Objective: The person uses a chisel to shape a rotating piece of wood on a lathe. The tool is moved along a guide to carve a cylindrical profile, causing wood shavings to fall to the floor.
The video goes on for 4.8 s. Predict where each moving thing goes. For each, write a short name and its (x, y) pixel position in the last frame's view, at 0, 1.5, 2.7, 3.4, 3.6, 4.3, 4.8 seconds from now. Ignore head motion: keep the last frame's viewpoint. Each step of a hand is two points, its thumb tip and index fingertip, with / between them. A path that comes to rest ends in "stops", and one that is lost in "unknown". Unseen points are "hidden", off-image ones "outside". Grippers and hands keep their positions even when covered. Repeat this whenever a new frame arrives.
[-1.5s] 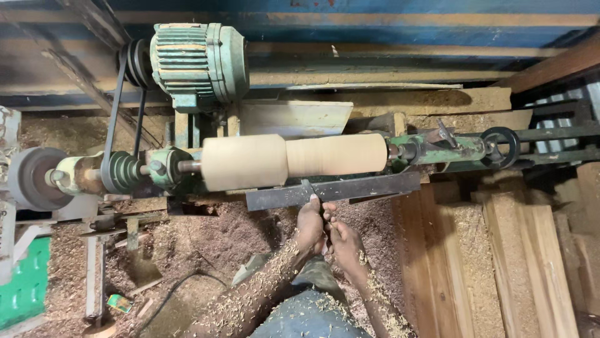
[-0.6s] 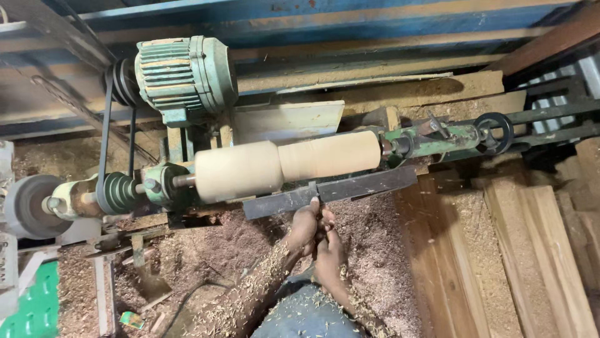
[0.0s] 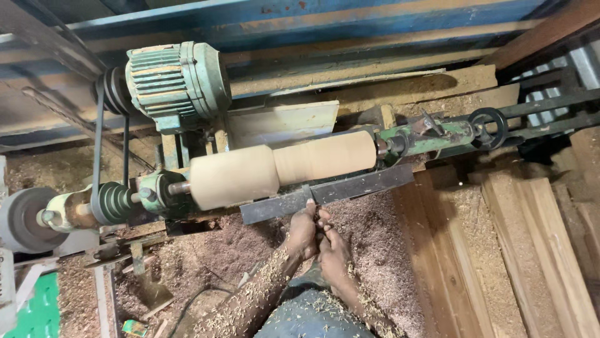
metal turning chisel: (310, 194) (311, 194) (330, 190) (324, 189) (339, 187) (334, 189) (328, 190)
left hand: (308, 202)/(323, 212) (311, 203)/(327, 217) (331, 197)/(344, 210) (332, 198)/(343, 203) (341, 197)/(352, 205) (338, 197)/(350, 207) (332, 197)/(344, 208)
right hand: (323, 239)/(317, 230) (323, 241)/(316, 235) (346, 238)/(338, 232) (354, 234)/(348, 227) (349, 234)/(341, 233) stops

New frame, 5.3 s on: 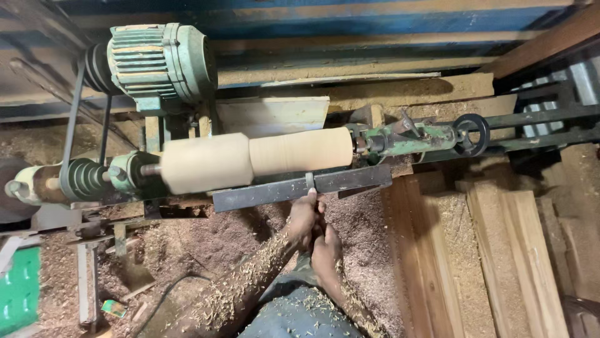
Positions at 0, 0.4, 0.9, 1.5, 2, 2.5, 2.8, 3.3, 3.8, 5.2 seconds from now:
metal turning chisel: (310, 183) (306, 182) (302, 184) (296, 183) (296, 183) (305, 182) (308, 181) (302, 182) (299, 183) (320, 179)
left hand: (312, 192)/(321, 204) (307, 189)/(317, 202) (305, 189)/(315, 206) (299, 187)/(312, 199) (301, 188)/(313, 201) (308, 187)/(315, 206) (310, 188)/(317, 205) (305, 187)/(313, 201) (302, 188)/(314, 200) (322, 187)/(332, 194)
right hand: (318, 231)/(312, 224) (319, 236)/(312, 226) (318, 234)/(310, 227) (322, 227)/(314, 224) (323, 227)/(313, 224) (315, 233)/(310, 228) (316, 235)/(312, 224) (315, 234)/(310, 225) (325, 227)/(316, 222) (335, 226)/(327, 220)

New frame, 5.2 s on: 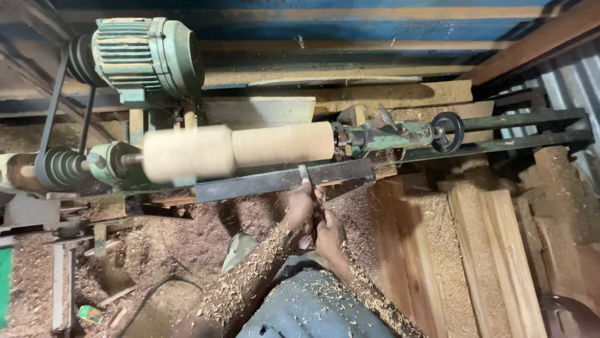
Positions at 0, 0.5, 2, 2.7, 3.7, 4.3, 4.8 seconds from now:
metal turning chisel: (304, 175) (298, 176) (326, 171) (338, 169) (328, 170) (323, 172) (315, 174)
left hand: (306, 183)/(316, 189) (300, 182)/(312, 192) (327, 177)/(338, 186) (340, 176)/(349, 187) (328, 175)/(340, 186) (323, 177)/(337, 189) (318, 179)/(327, 192)
right hand: (319, 221)/(311, 215) (314, 223)/(307, 222) (340, 220)/(335, 217) (350, 220)/(347, 213) (343, 220)/(337, 215) (338, 224)/(331, 213) (327, 222)/(320, 214)

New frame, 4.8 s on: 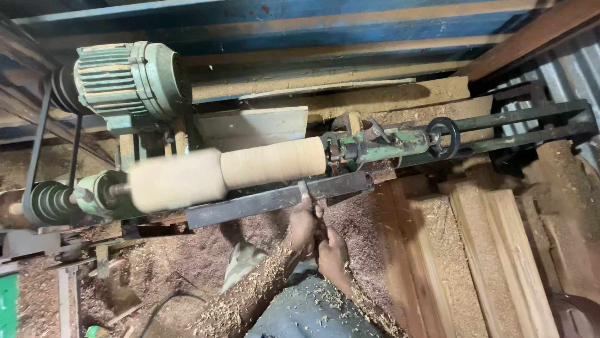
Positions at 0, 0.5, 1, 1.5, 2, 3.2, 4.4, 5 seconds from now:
metal turning chisel: (304, 191) (305, 193) (300, 200) (306, 199) (313, 198) (295, 192) (291, 193) (299, 190)
left hand: (307, 196)/(317, 209) (304, 197)/(316, 208) (301, 209)/(314, 214) (308, 207)/(320, 213) (314, 208)/(325, 213) (298, 199)/(311, 211) (292, 199)/(307, 211) (301, 198)/(314, 210)
right hand: (319, 239)/(312, 231) (443, 155)/(474, 143) (438, 126)/(438, 111) (459, 89)/(454, 96) (508, 84)/(490, 86) (311, 241)/(307, 243) (311, 247)/(306, 239) (317, 243)/(310, 237)

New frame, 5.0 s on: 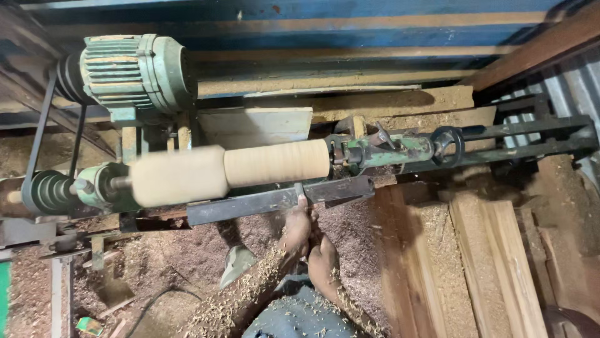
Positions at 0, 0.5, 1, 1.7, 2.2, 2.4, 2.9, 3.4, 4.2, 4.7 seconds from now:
metal turning chisel: (300, 191) (309, 190) (324, 185) (330, 185) (324, 186) (322, 185) (318, 187) (315, 186) (301, 190) (295, 191)
left hand: (302, 198)/(314, 212) (311, 196)/(320, 213) (327, 191)/(340, 205) (333, 193)/(344, 204) (328, 193)/(340, 205) (326, 193)/(338, 204) (321, 195)/(331, 206) (317, 193)/(326, 211) (303, 196)/(315, 211) (297, 197)/(310, 212)
right hand: (315, 245)/(308, 239) (323, 245)/(317, 242) (338, 242)/(334, 236) (342, 240)/(337, 237) (339, 239)/(334, 233) (336, 236)/(331, 236) (335, 242)/(330, 236) (331, 240)/(324, 234) (319, 245)/(313, 236) (315, 246)/(309, 239)

